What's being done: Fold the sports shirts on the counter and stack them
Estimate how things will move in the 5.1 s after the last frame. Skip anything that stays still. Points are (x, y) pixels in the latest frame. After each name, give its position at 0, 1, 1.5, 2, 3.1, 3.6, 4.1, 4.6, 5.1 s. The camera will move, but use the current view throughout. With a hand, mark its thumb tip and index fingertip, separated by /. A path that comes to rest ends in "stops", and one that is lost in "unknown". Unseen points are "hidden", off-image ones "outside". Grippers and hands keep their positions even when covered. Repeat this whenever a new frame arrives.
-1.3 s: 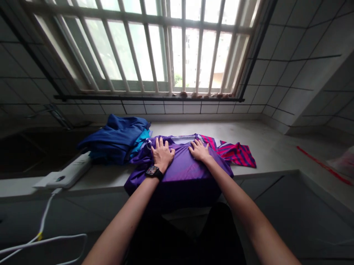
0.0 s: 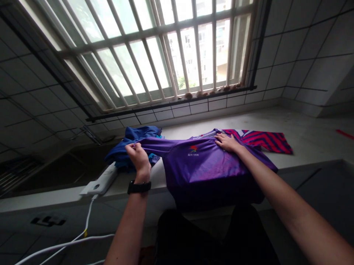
left hand: (141, 144)/(140, 143) (169, 149)/(165, 144) (173, 145)/(167, 141) (171, 128)/(171, 128) unknown

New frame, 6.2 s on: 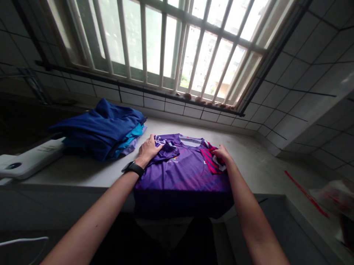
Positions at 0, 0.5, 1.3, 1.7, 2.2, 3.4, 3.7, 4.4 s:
purple sports shirt with red striped sleeve: (185, 171) (185, 172) (183, 164) (183, 165) (179, 164) (176, 169) (184, 172) (181, 170)
left hand: (162, 145)/(156, 135) (165, 134)/(163, 137) (135, 157)/(136, 157) (128, 166)/(137, 162) (147, 171)/(145, 163) (142, 168)/(144, 167) (169, 182)/(167, 182) (141, 151)/(141, 154)
right hand: (211, 153)/(214, 149) (212, 149)/(213, 148) (222, 174)/(226, 176) (235, 188)/(225, 183) (219, 174)/(216, 170) unknown

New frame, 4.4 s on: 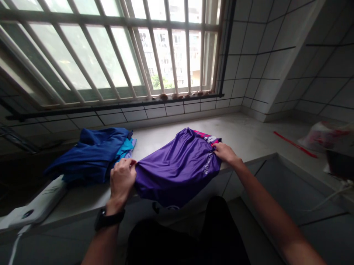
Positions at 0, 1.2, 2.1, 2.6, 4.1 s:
purple sports shirt with red striped sleeve: (178, 166) (180, 160) (183, 155) (183, 165) (187, 158)
left hand: (135, 162)/(137, 164) (162, 185)/(166, 185) (156, 138)/(153, 131) (173, 175)/(167, 164) (175, 162)/(170, 153)
right hand: (213, 150)/(211, 149) (182, 203)/(169, 194) (209, 133)/(204, 123) (195, 160)/(190, 154) (200, 161)/(205, 159)

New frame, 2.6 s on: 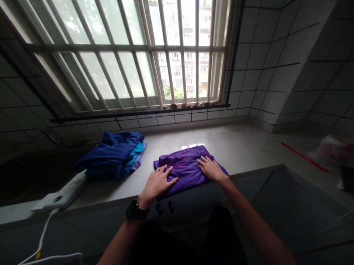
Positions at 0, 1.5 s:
purple sports shirt with red striped sleeve: (187, 169) (191, 163)
left hand: (177, 177)/(172, 167) (180, 165)/(176, 157)
right hand: (199, 165)/(195, 160) (204, 166)/(208, 165)

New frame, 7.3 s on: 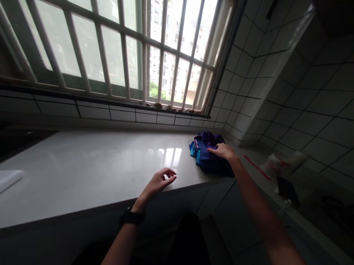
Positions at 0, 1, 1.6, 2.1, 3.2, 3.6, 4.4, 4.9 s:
purple sports shirt with red striped sleeve: (215, 144) (160, 123) (147, 169) (149, 169) (148, 174) (142, 179) (149, 190) (142, 190)
left hand: (177, 177)/(175, 177) (169, 167)/(166, 161) (178, 176)/(176, 185) (134, 176)/(137, 172) (89, 164)/(79, 151) (129, 196)/(125, 192) (133, 162)/(123, 158) (116, 165)/(111, 156)
right hand: (209, 150)/(214, 147) (180, 105)/(179, 103) (162, 163)/(163, 163) (164, 163)/(162, 163) (187, 142)/(187, 147) (170, 180)/(173, 174) (190, 148)/(186, 144) (179, 148)/(176, 154)

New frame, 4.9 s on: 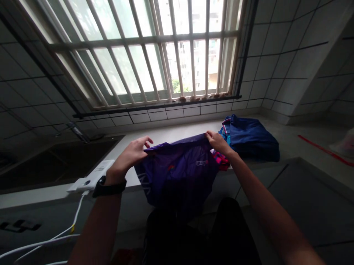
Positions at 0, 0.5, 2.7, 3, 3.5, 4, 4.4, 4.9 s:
purple sports shirt with red striped sleeve: (178, 171) (180, 167) (182, 168) (180, 168) (180, 168) (181, 165) stops
left hand: (157, 152)/(153, 146) (135, 139)/(137, 137) unknown
right hand: (205, 135)/(203, 140) (221, 125)/(216, 127) (197, 145)/(199, 141) (192, 144)/(193, 140) (190, 144)/(189, 139) (217, 145)/(219, 143) (211, 137)/(214, 138) (223, 141)/(218, 136)

